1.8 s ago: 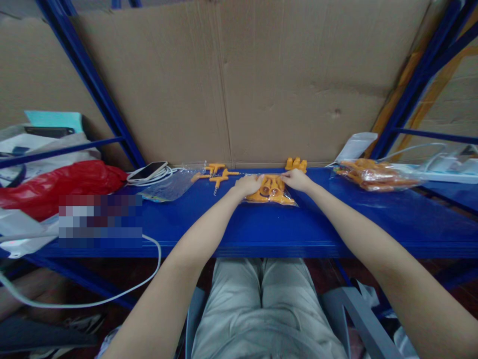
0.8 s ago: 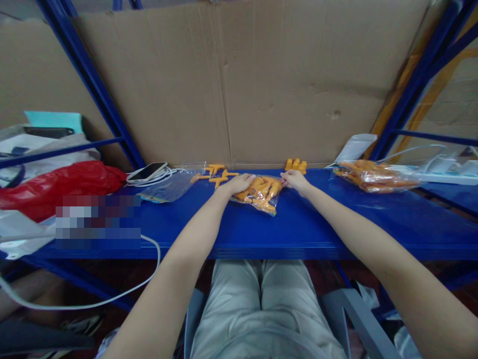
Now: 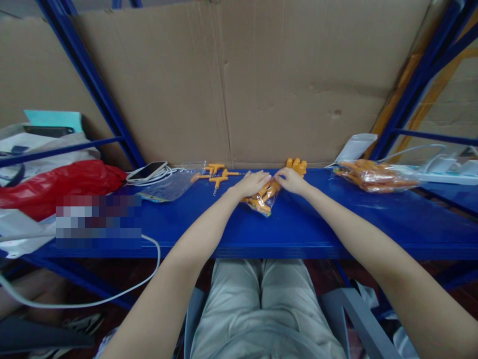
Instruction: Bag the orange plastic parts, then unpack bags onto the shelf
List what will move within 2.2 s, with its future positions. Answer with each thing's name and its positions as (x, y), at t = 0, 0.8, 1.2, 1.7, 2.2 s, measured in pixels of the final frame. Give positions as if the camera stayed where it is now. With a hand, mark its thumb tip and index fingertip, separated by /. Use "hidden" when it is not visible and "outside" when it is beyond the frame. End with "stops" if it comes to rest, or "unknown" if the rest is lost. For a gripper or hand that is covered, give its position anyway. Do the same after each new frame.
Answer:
left hand: (268, 176)/(270, 177) (269, 174)/(267, 180) (262, 171)/(257, 179) (262, 174)/(254, 178) (264, 179)/(263, 180)
right hand: (275, 177)/(272, 177) (272, 179)/(268, 184) (277, 176)/(273, 180) (273, 179)/(273, 174) (276, 174)/(280, 185)

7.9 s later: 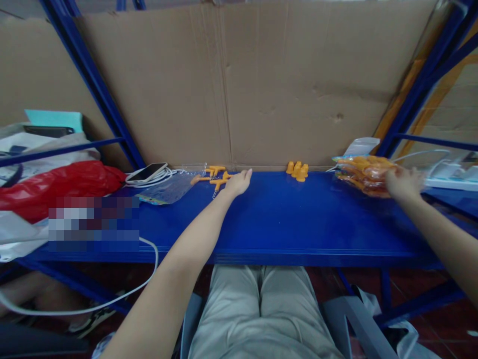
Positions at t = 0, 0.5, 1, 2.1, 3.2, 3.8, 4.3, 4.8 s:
clear bag of orange parts: (367, 171) (362, 167) (356, 164) (373, 169) stops
orange T-handle corkscrew: (217, 185) (217, 185) (217, 185) (238, 190) (257, 193) (257, 181) stops
orange plastic sleeve: (302, 176) (302, 176) (302, 176) (301, 177) (299, 181) (282, 183) (277, 182) (283, 181)
left hand: (249, 169)/(248, 175) (251, 172)/(249, 176) (249, 181)/(248, 175) (236, 185)/(231, 182) (256, 196)/(253, 192) (250, 185)/(252, 177) stops

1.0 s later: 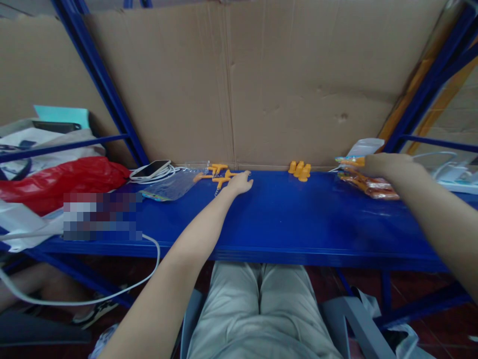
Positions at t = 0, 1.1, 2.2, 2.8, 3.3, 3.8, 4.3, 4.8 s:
clear bag of orange parts: (360, 165) (377, 170) stops
orange T-handle corkscrew: (220, 183) (240, 189) (259, 192) (259, 180) stops
orange plastic sleeve: (304, 176) (303, 177) (301, 181) (284, 182) (279, 181) (285, 180) (281, 180) (282, 182)
left hand: (251, 180)/(250, 173) (238, 183)/(233, 181) (258, 195)/(255, 191) (253, 184)/(254, 176) stops
right hand: (346, 163)/(369, 166) (300, 182)/(301, 171) (296, 182)/(294, 178) (287, 186)/(284, 181) (284, 185)/(276, 178) (289, 184)/(284, 176) (284, 184)/(277, 177) (285, 185)/(276, 179)

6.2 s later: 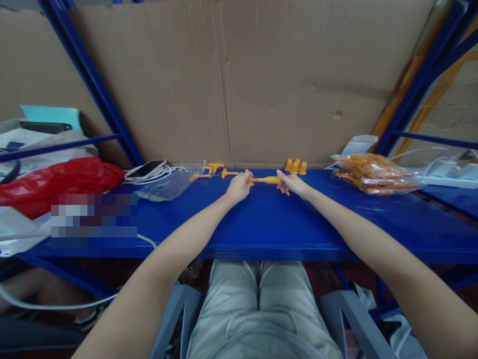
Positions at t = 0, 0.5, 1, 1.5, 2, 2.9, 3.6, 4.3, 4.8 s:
right hand: (274, 169)/(278, 187) (274, 181)/(276, 179) (273, 173)/(274, 180) (274, 171)/(276, 183) (275, 173)/(277, 182) (273, 174)/(273, 183) (274, 177)/(272, 179) (274, 169)/(276, 184) (281, 180)/(272, 170)

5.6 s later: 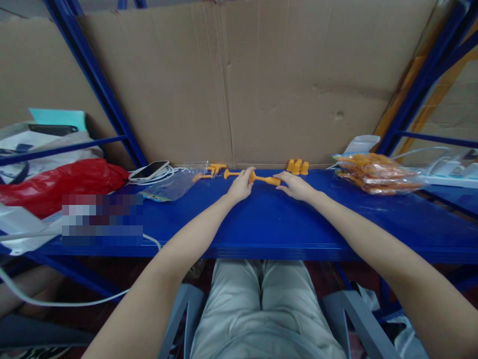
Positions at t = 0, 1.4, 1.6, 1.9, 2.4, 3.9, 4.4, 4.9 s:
orange T-handle corkscrew: (257, 178) hidden (282, 172) stops
orange plastic sleeve: (273, 182) hidden (289, 180) stops
orange plastic sleeve: (305, 169) (305, 169) (305, 169) (305, 169) (305, 169) hidden hidden (315, 173)
left hand: (250, 184)/(255, 169) (252, 186)/(258, 179) (253, 187)/(258, 181) (253, 187)/(258, 183) (253, 187)/(258, 183) (253, 186)/(258, 185) (231, 182)/(227, 173) (237, 180)/(235, 178)

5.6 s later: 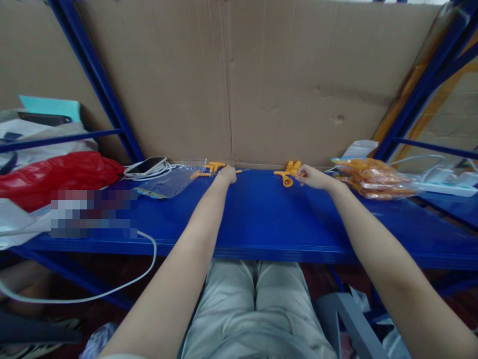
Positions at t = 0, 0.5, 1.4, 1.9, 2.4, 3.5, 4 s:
orange T-handle corkscrew: (238, 172) (238, 172) (248, 184) (250, 177) (252, 181) (254, 179) (255, 178)
orange plastic sleeve: (296, 173) (292, 174) (284, 178) (281, 178) (280, 179) (277, 178) (275, 177)
left hand: (232, 177)/(232, 174) (235, 175)/(233, 171) (235, 185)/(242, 185) (241, 180)/(246, 178) (244, 185)/(249, 179) (246, 184)/(249, 178) (250, 184)/(252, 176)
right hand: (294, 179)/(298, 176) (288, 181)/(289, 172) (285, 182)/(280, 173) (283, 182)/(279, 176) (281, 182)/(276, 177) (278, 182)/(273, 177) (274, 180)/(272, 171)

